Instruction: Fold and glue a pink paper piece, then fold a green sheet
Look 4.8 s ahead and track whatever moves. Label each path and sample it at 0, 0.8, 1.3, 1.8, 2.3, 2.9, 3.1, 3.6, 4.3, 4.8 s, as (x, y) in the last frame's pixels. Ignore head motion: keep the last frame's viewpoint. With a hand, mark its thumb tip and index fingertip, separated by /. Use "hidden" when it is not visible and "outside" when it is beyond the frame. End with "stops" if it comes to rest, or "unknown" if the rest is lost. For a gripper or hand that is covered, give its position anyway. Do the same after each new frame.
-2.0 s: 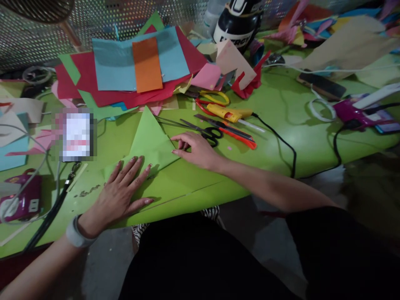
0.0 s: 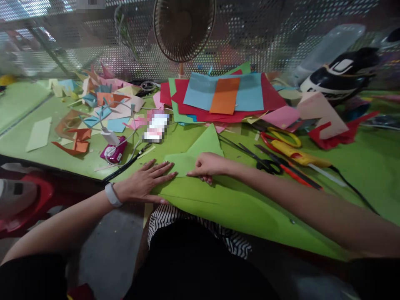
green paper sheet: (199, 153) (204, 160) (209, 154) (206, 159) (198, 154) (209, 155) (209, 155) (200, 154) (206, 157) (207, 155)
left hand: (166, 205)/(179, 175) (183, 163)/(177, 160) (212, 182)/(197, 180) (181, 180)/(163, 180) (175, 176)/(156, 174) (153, 152)/(145, 159) (189, 162)/(186, 159) (214, 186)/(212, 164) (209, 172)/(208, 154) (207, 172)/(206, 153)
right hand: (184, 180)/(201, 179) (208, 181)/(224, 181) (207, 182)/(224, 181) (213, 181)/(230, 182) (201, 185)/(194, 159) (225, 168)/(219, 152) (251, 166)/(241, 160) (207, 159)/(197, 149) (216, 176)/(209, 159) (217, 175)/(209, 165)

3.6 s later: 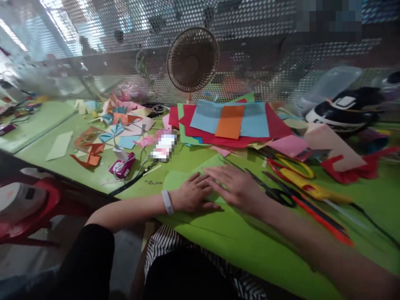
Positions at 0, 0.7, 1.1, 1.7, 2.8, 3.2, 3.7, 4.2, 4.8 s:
green paper sheet: (206, 177) (212, 180) (214, 176) stops
orange utility knife: (316, 214) (316, 214) (316, 214) (316, 214) (316, 214) (316, 214) (333, 220) (303, 212) (272, 204)
left hand: (220, 212)/(218, 188) (215, 196)/(214, 177) (213, 196)/(212, 175) unknown
right hand: (213, 184)/(202, 172) (222, 202)/(215, 183) (224, 201)/(216, 188) (229, 193)/(221, 186) (319, 164)/(313, 165) (399, 204)/(387, 203) (334, 224)/(335, 216) unknown

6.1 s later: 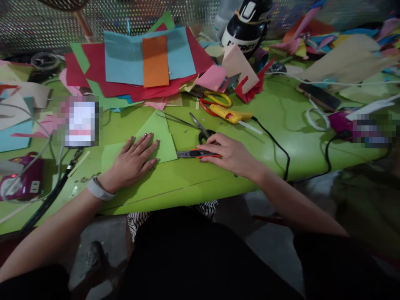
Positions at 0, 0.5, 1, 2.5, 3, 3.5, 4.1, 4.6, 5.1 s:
green paper sheet: (156, 141) (156, 141) (155, 143) (154, 146) (154, 146) (153, 150) (149, 152) (145, 151) (140, 151)
orange utility knife: (200, 154) (200, 158) (192, 161) (181, 166) (177, 167) (185, 164) (174, 168) (165, 170) (157, 174)
left hand: (155, 161)/(158, 142) (156, 162)/(160, 142) (156, 162)/(159, 143) (137, 165)/(147, 151) (140, 165)/(149, 150) (126, 167)/(140, 156) stops
right hand: (201, 158)/(196, 148) (202, 162)/(196, 152) (196, 166)/(192, 155) (187, 168)/(180, 159) (185, 170)/(179, 161) (193, 167)/(185, 157) (180, 171)/(174, 162) (172, 173)/(168, 164) (166, 176)/(162, 167)

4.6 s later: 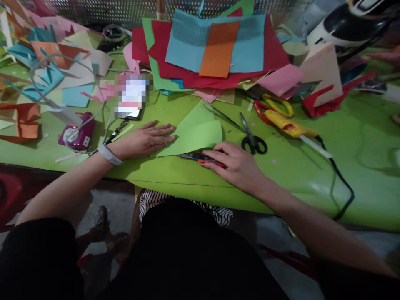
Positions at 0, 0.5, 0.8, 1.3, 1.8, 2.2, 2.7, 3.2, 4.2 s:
green paper sheet: (195, 132) (191, 130) (189, 130) (185, 130) (197, 131) (218, 128) (218, 128) (218, 128) (191, 127)
green paper strip: hidden hidden hidden hidden hidden (185, 127) (184, 110) (222, 150) (263, 119)
orange utility knife: (203, 158) (195, 159) (189, 159) (182, 160) (206, 165) (294, 163) (303, 168) (312, 174) (312, 174)
right hand: (206, 164)/(203, 154) (199, 165)/(196, 155) (196, 165)/(191, 156) (187, 164)/(183, 156) (220, 173)/(212, 160) (301, 171)/(311, 154) (274, 150)/(269, 142) (262, 158)/(261, 136) (216, 76)/(210, 40)

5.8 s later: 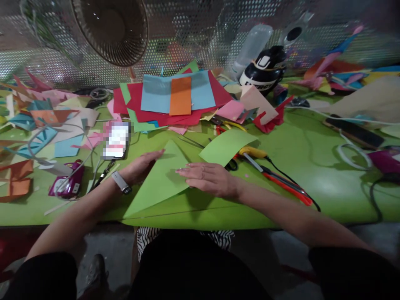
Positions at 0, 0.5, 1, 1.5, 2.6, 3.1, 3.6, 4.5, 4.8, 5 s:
green paper sheet: (164, 179) (174, 175) (176, 162) (174, 165) (183, 177) (189, 170) (171, 149) (170, 146) (166, 142) (158, 135)
left hand: (163, 148)/(168, 152) (162, 150)/(164, 151) (165, 153)/(177, 154) (173, 165)/(179, 165) (180, 170)/(180, 178) (185, 175)/(183, 182) (169, 154)/(166, 164) (176, 169)/(173, 167) (169, 162)/(166, 160) (165, 154)/(162, 151)
right hand: (194, 187)/(185, 186) (185, 187)/(169, 189) (182, 166)/(190, 170) (179, 172)/(187, 176) (168, 151)/(174, 157) (179, 135)/(184, 145) (177, 173)/(181, 170) (179, 171)/(182, 166) (197, 161)/(200, 161) (210, 151)/(212, 152)

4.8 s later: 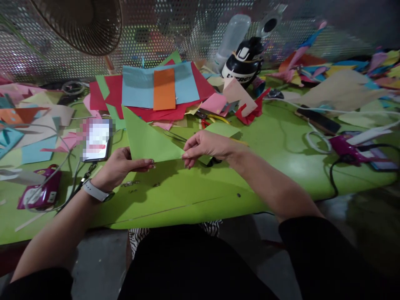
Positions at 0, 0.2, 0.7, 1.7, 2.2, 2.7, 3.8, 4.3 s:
green paper sheet: (148, 142) (139, 135) (137, 139) (134, 138) (145, 153) (141, 145) (157, 142) (164, 137)
left hand: (154, 162)/(151, 159) (148, 154)/(146, 151) (153, 156)/(150, 150) (150, 157)/(148, 154) (152, 173)/(154, 172) (150, 163)/(149, 161) (160, 164)/(155, 152) (157, 165)/(148, 146)
right hand: (182, 159)/(185, 158) (194, 148)/(196, 149) (154, 145)/(157, 151) (176, 133)/(170, 143) unknown

